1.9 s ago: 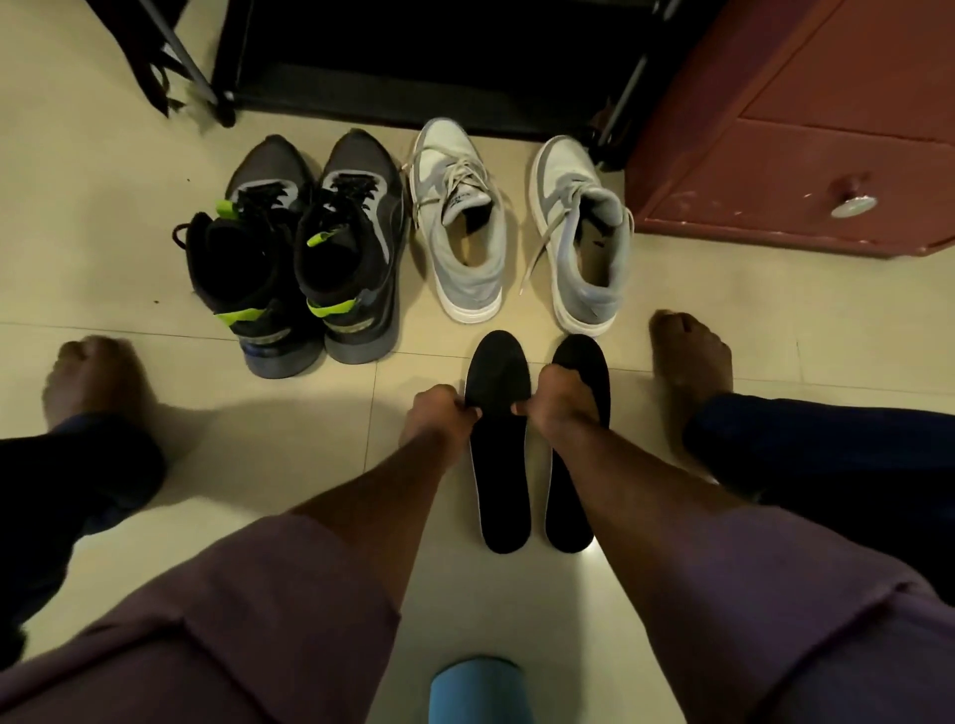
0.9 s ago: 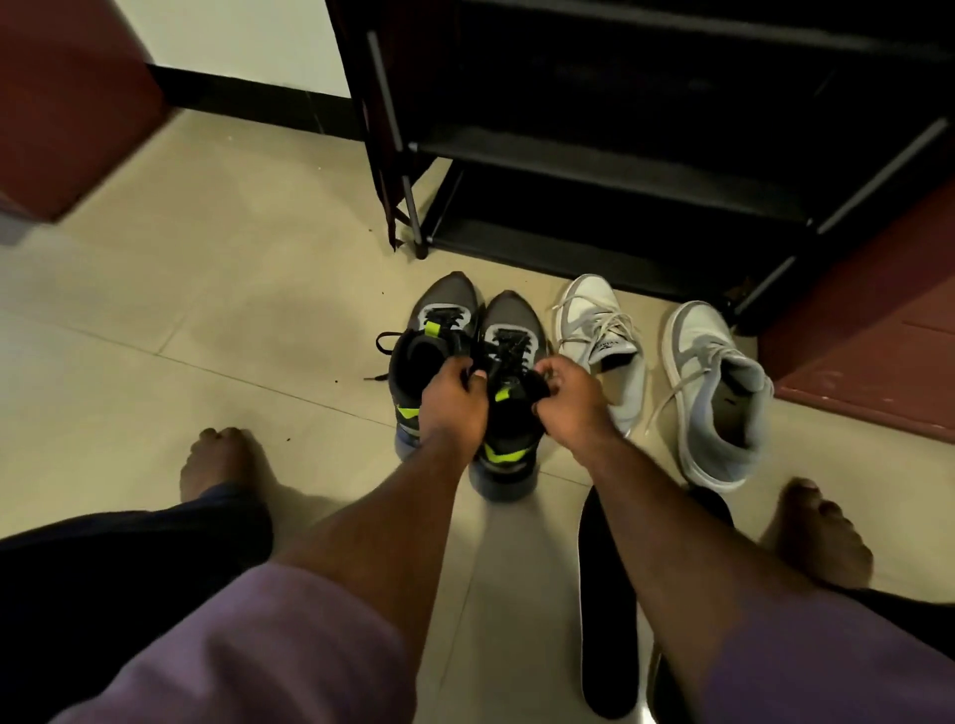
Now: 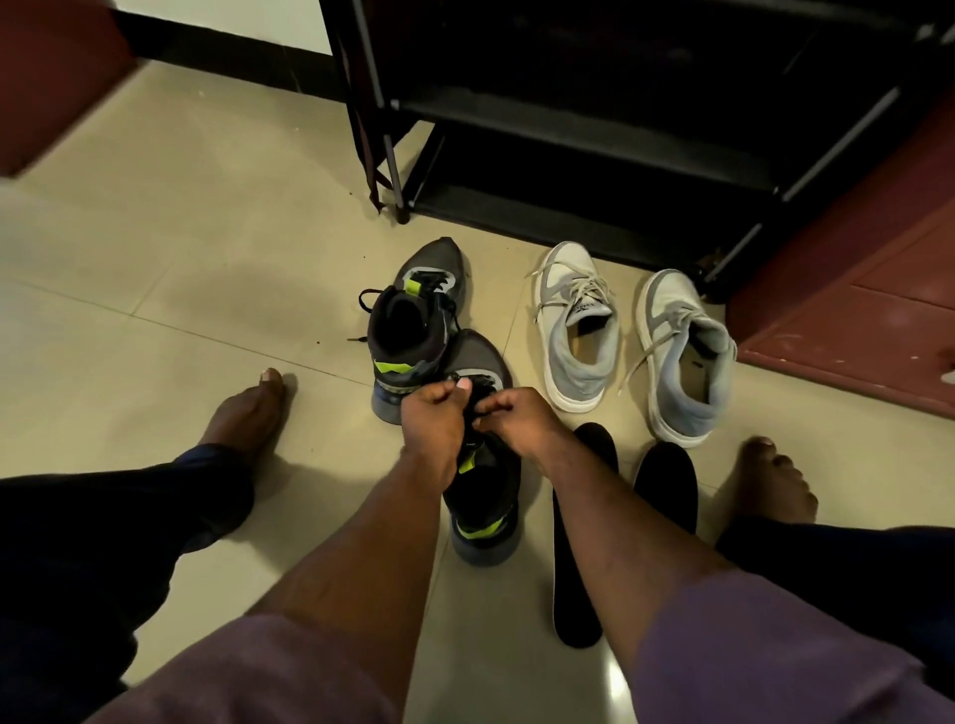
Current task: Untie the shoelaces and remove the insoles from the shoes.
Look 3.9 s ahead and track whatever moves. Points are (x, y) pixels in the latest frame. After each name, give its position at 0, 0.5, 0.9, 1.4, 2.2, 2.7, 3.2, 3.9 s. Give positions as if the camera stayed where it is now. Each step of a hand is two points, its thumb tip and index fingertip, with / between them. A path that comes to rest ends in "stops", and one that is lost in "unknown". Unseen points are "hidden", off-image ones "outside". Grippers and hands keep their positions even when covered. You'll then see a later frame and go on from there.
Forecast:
black and grey high-top sneaker: (483, 455) (483, 451) (482, 452) (485, 454) (498, 449) (499, 451) (499, 448) (497, 442)
left hand: (468, 385)/(473, 389) (268, 273)/(300, 277) (412, 408)/(421, 424) (480, 436)/(485, 436) (326, 317)/(311, 317) (454, 399)/(450, 397) (497, 453)/(496, 419) (501, 453)/(460, 377)
right hand: (470, 429)/(469, 416) (499, 412)/(485, 398) (494, 300)/(474, 288) (487, 426)/(479, 419) (617, 259)/(627, 224) (500, 424)/(504, 396) (528, 476)/(506, 408) (529, 451)/(524, 440)

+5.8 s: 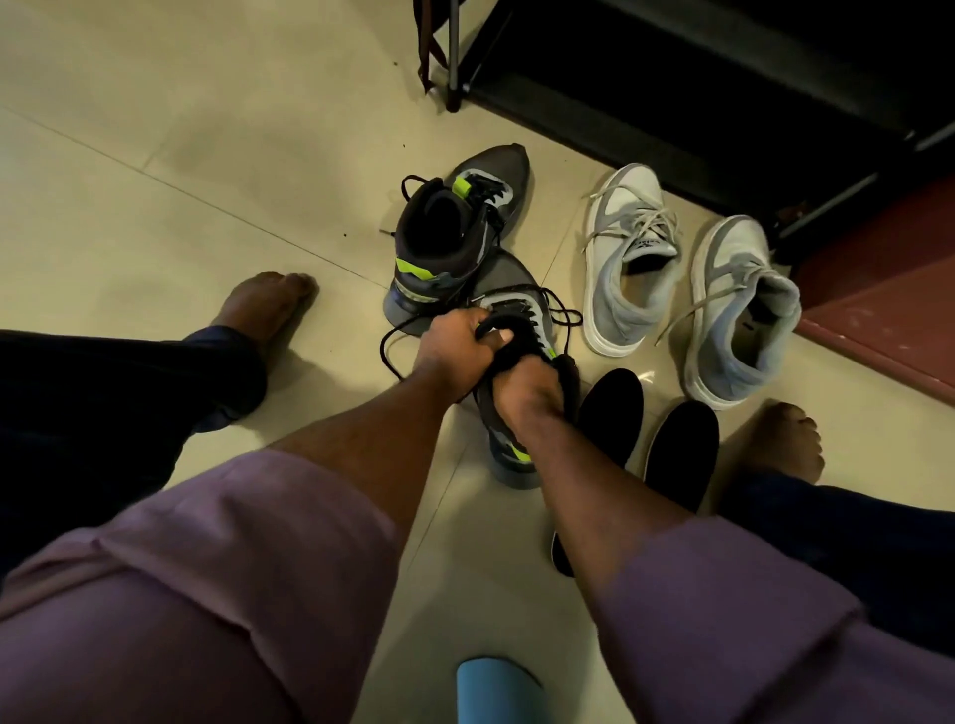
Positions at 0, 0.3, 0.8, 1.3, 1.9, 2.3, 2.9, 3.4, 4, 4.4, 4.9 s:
black and grey high-top sneaker: (516, 358) (503, 371) (523, 378) (528, 277) (535, 230) (543, 245) stops
black and grey high-top sneaker: (451, 239) (451, 239) (451, 239) (451, 239) (451, 239) (451, 239) (451, 239) (461, 220) (361, 381) (361, 398) (356, 399)
patterned insole with teal edge: hidden (501, 380) (664, 178) (578, 290) (587, 244) (518, 449) (506, 468) stops
left hand: (505, 332)/(503, 326) (495, 330)/(494, 331) (532, 382)/(509, 336) (525, 269)/(525, 248) (547, 222)/(527, 180) (510, 423)/(508, 433) (493, 435)/(482, 427) (426, 277)/(439, 236) (373, 458)/(381, 448) (280, 397)/(299, 392) (334, 354)/(340, 356)
right hand: (509, 369)/(511, 371) (503, 340)/(505, 363) (683, 226)/(657, 226) (593, 301)/(578, 291) (600, 254)/(591, 247) (521, 478)/(516, 482) (561, 441)/(566, 461) (464, 336)/(467, 343) (419, 364)/(423, 331) (411, 360)/(388, 330) (378, 369)/(372, 364)

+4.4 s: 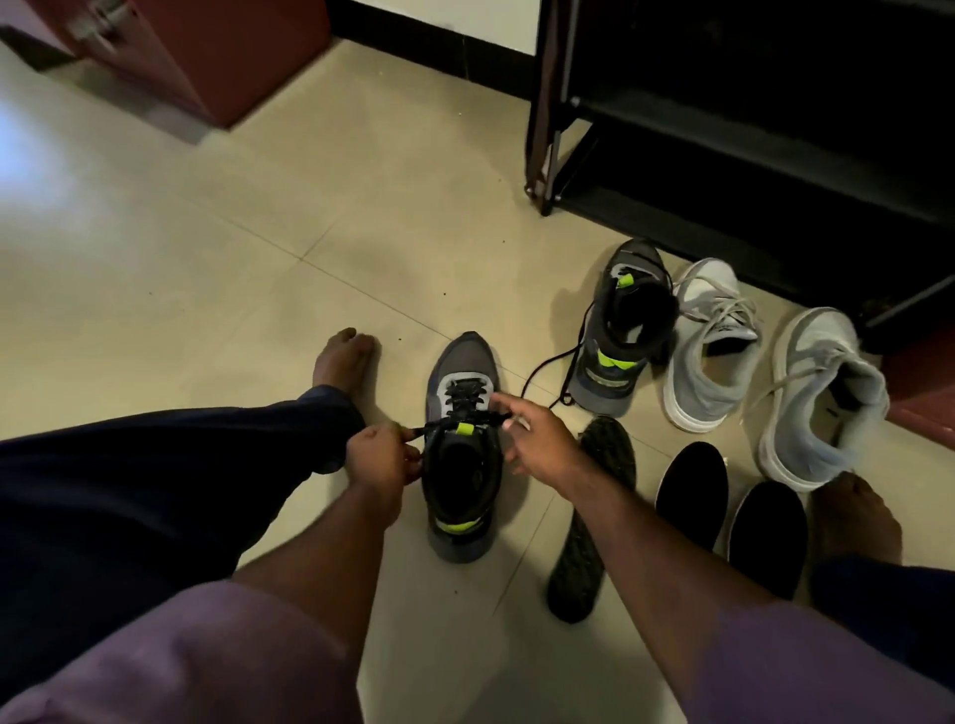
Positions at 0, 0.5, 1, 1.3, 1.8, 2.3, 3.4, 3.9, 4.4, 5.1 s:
black and grey high-top sneaker: (463, 448) (457, 449) (455, 452) (460, 462) (465, 459) (452, 461) (457, 453) (483, 462) (467, 494) (487, 432)
left hand: (399, 440)/(415, 438) (446, 408)/(450, 410) (444, 396)/(420, 395) (492, 414)/(484, 406) (485, 288)/(488, 280) (436, 44)/(441, 2) (463, 404)/(467, 413) (452, 222)/(476, 283) (152, 40)/(113, 6) (507, 439)/(481, 426)
right hand: (509, 418)/(490, 391) (477, 425)/(473, 420) (510, 181)/(505, 169) outside (519, 217)/(517, 162) (458, 312)/(446, 317) (468, 426)/(474, 422) (503, 310)/(501, 267) outside (518, 434)/(507, 375)

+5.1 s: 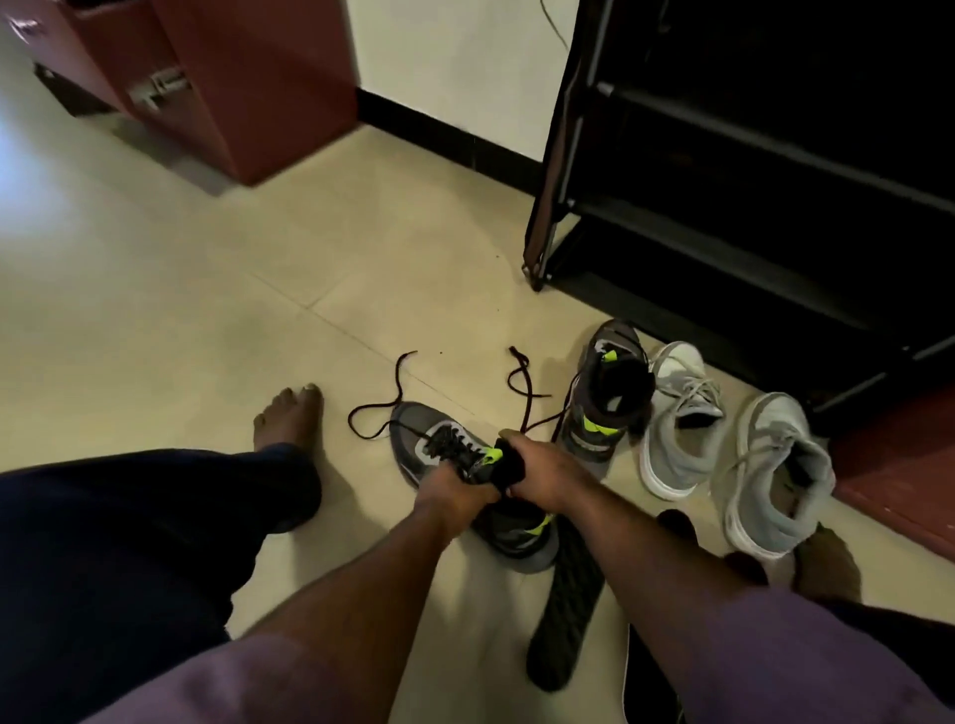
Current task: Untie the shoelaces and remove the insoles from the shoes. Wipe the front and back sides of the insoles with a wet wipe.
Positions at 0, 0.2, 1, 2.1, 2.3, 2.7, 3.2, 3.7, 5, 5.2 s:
black and grey high-top sneaker: (480, 485) (483, 477) (474, 450) (502, 463) (500, 458) (490, 441) (483, 370) stops
patterned insole with teal edge: hidden hidden hidden (525, 445) (549, 485) (547, 539) (500, 538) (503, 571) hidden hidden
left hand: (500, 493)/(474, 479) (474, 460)/(451, 427) (483, 410)/(483, 412) (485, 411)/(487, 400) (491, 427)/(449, 428) (490, 456)/(480, 428) (468, 358)/(436, 343) (513, 497)/(486, 468) outside outside
right hand: (510, 489)/(501, 433) (505, 462)/(497, 432) (490, 455)/(483, 450) (545, 421)/(543, 449) (562, 462)/(563, 461) (549, 561)/(551, 534) (494, 553)/(503, 532) (551, 544)/(555, 545) outside outside

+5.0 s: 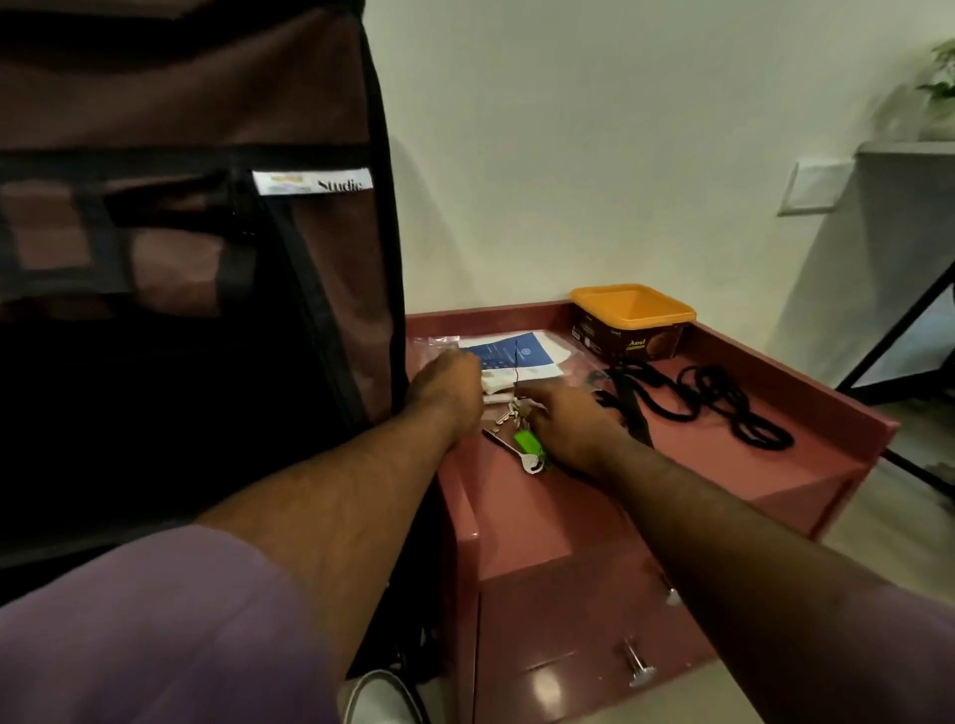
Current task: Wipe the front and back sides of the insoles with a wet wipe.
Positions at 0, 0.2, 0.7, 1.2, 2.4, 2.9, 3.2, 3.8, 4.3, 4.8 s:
white wet wipe: hidden hidden (501, 382) (497, 374) (467, 530) outside outside outside outside hidden
left hand: (467, 394)/(477, 380) (483, 403)/(481, 388) (493, 402)/(473, 346) (473, 399)/(487, 343) (360, 622)/(395, 576) outside outside outside outside unknown
right hand: (527, 407)/(510, 393) (534, 412)/(513, 407) (515, 396)/(526, 415) (501, 388)/(500, 386) (438, 507)/(490, 487) outside outside outside outside unknown

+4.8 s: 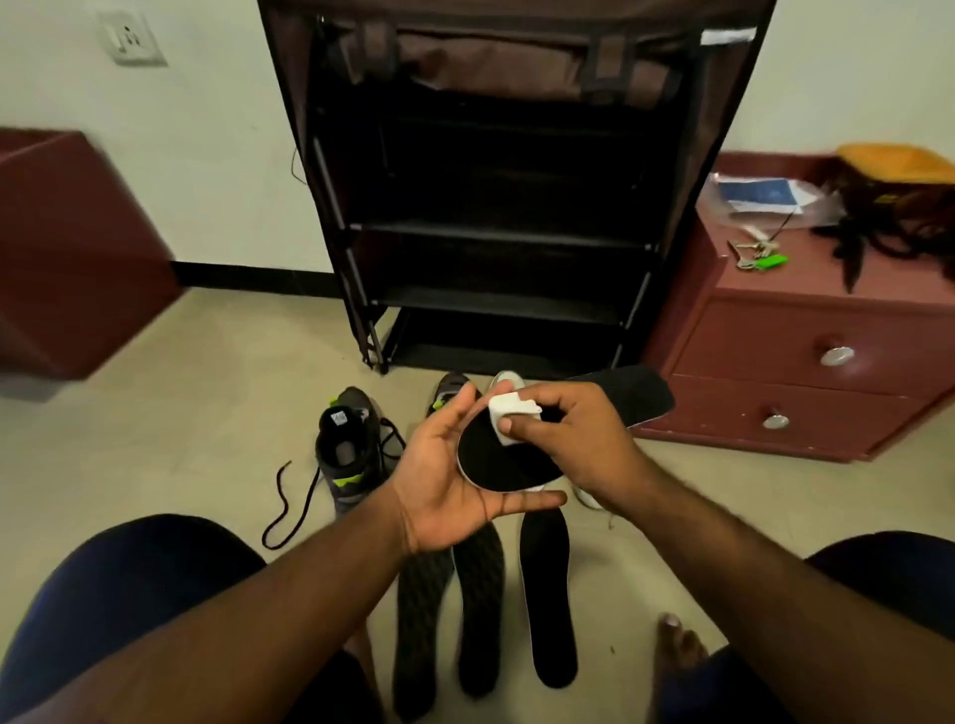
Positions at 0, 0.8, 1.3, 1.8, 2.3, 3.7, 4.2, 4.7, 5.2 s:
plain black insole: (564, 427) (564, 395) (541, 395) (490, 362) (488, 367) (490, 392) (497, 406) (487, 406) (501, 411)
white wet wipe: (512, 413) (504, 427) (503, 464) (510, 459) (522, 446) (500, 473) (519, 464) (480, 488) (491, 484)
left hand: (484, 386)/(546, 394) (491, 396)/(542, 400) (494, 409)/(526, 424) (455, 379)/(515, 387) (492, 404)/(531, 384) (446, 374)/(537, 413) (461, 386)/(535, 412) (443, 382)/(527, 409) (472, 383)/(536, 405)
right hand: (499, 420)/(491, 396) (514, 425)/(500, 417) (494, 467)/(487, 458) (500, 459)/(494, 458) (512, 450)/(507, 448) (526, 477)/(502, 469) (547, 479)/(527, 468) (508, 492)/(485, 490) (509, 474)/(487, 481)

